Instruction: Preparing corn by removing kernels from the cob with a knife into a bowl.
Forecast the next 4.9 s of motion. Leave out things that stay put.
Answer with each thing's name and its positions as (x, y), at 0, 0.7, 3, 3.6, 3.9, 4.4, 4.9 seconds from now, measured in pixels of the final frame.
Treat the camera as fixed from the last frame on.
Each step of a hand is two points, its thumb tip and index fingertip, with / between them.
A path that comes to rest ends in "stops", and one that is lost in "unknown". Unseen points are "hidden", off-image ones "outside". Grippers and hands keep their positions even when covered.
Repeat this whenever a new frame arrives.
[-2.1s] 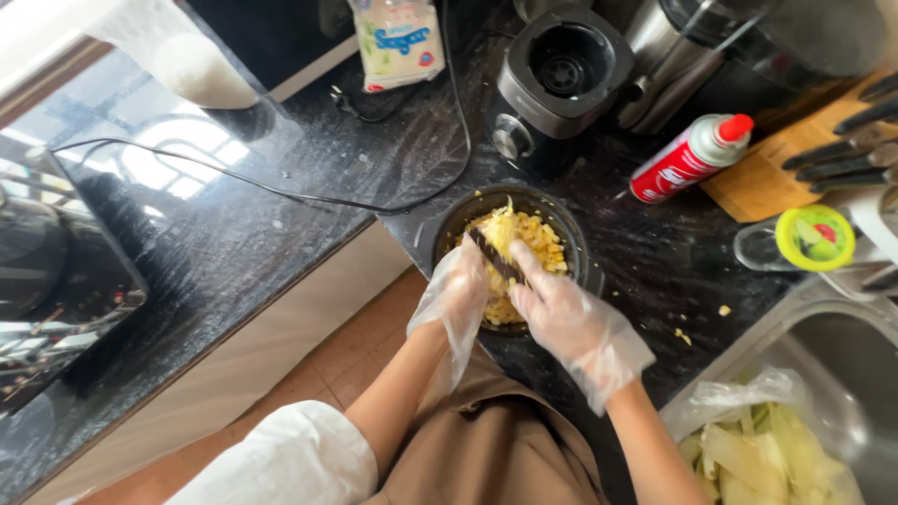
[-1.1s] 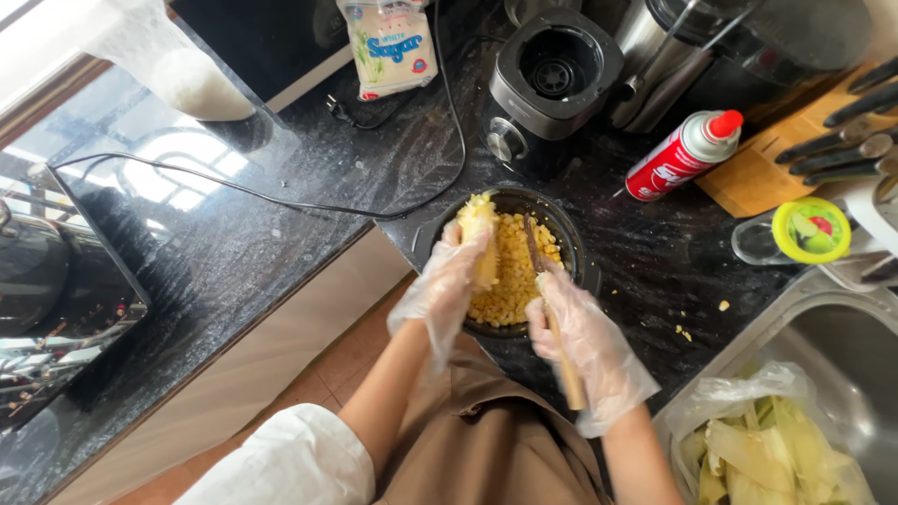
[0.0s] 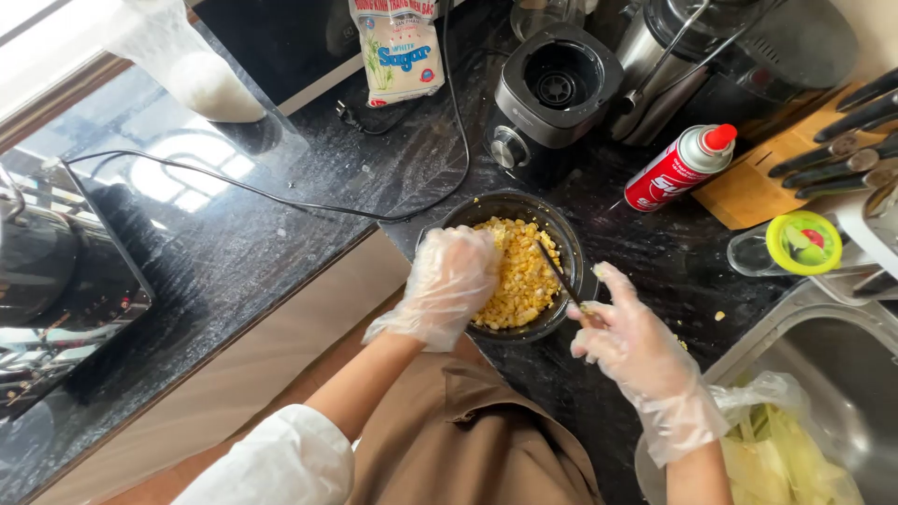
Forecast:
wooden-handled knife: (575, 299) (581, 305) hidden (681, 380) (612, 381) (603, 366) (605, 358)
black bowl of corn kernels: (508, 265) (508, 265) (508, 265) (508, 265) (508, 265) (508, 265) (516, 335)
left hand: (483, 256)/(478, 255) (490, 261)/(490, 240) (381, 61)/(370, 78) (618, 318)/(614, 295) (569, 335)/(545, 315) (568, 357)/(558, 289) (520, 362)/(515, 323)
right hand: (583, 336)/(599, 269) (587, 335)/(612, 272) (862, 504)/(889, 462) (692, 403)/(684, 345) (626, 395)/(622, 344) (610, 375)/(616, 329) (610, 360)/(627, 317)

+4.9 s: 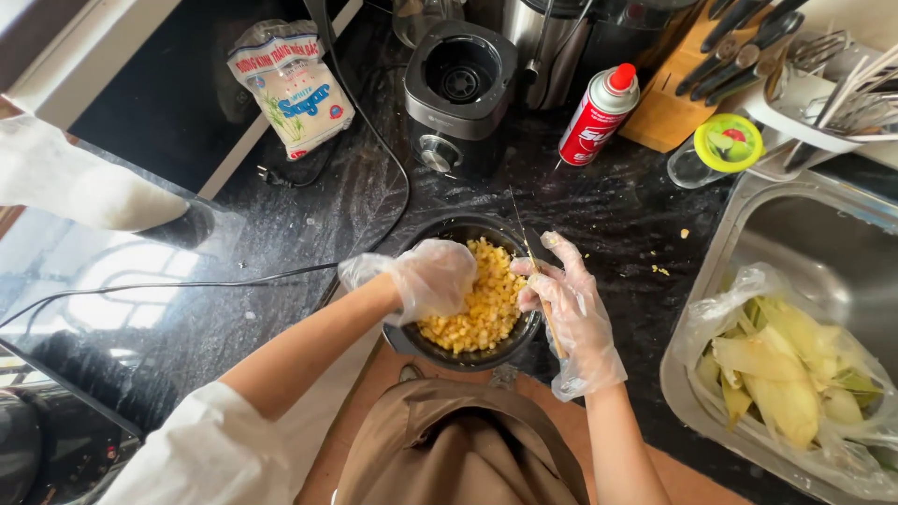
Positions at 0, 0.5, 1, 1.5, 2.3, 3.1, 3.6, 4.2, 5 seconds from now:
wooden-handled knife: (539, 278) (547, 265) (544, 275) (527, 267) (529, 281) (531, 290) (765, 389) (776, 437) (776, 437)
black bowl of corn kernels: (464, 292) (486, 272) stops
left hand: (475, 312)/(462, 284) (513, 270)/(526, 249) (487, 273)/(497, 260) (483, 282)/(484, 278) (443, 203)/(483, 222) (520, 277)/(529, 252) (500, 262)/(508, 236) (481, 265)/(488, 246) (485, 264)/(488, 247)
right hand: (539, 276)/(545, 238) (542, 286)/(566, 239) (534, 303)/(557, 242) (522, 302)/(534, 235) (494, 268)/(472, 249) (539, 312)/(534, 279) (779, 436)/(771, 392) (696, 248)/(696, 242) (575, 252)/(575, 255)

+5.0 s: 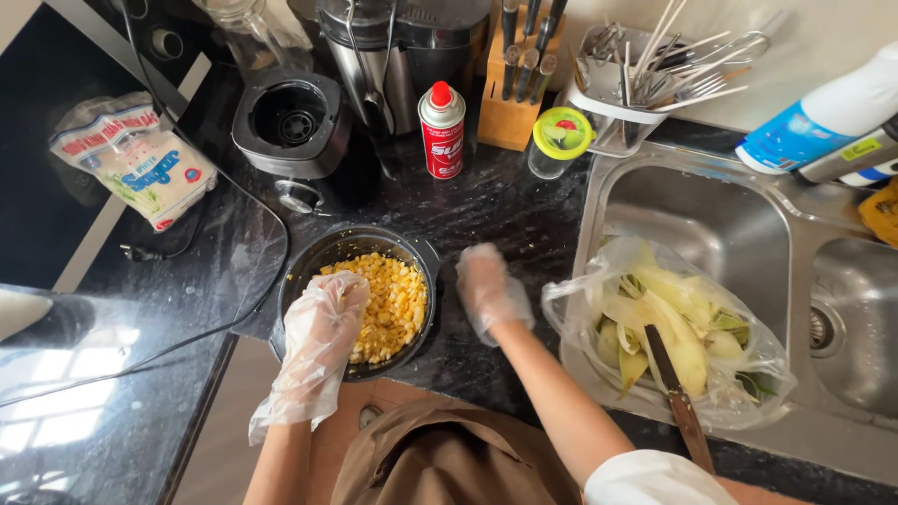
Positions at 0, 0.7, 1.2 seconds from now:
left hand: (356, 300)/(357, 282) (310, 295)/(322, 279) (279, 289)/(281, 289)
right hand: (465, 263)/(466, 266) (636, 311)/(636, 301) (480, 279)/(473, 274)

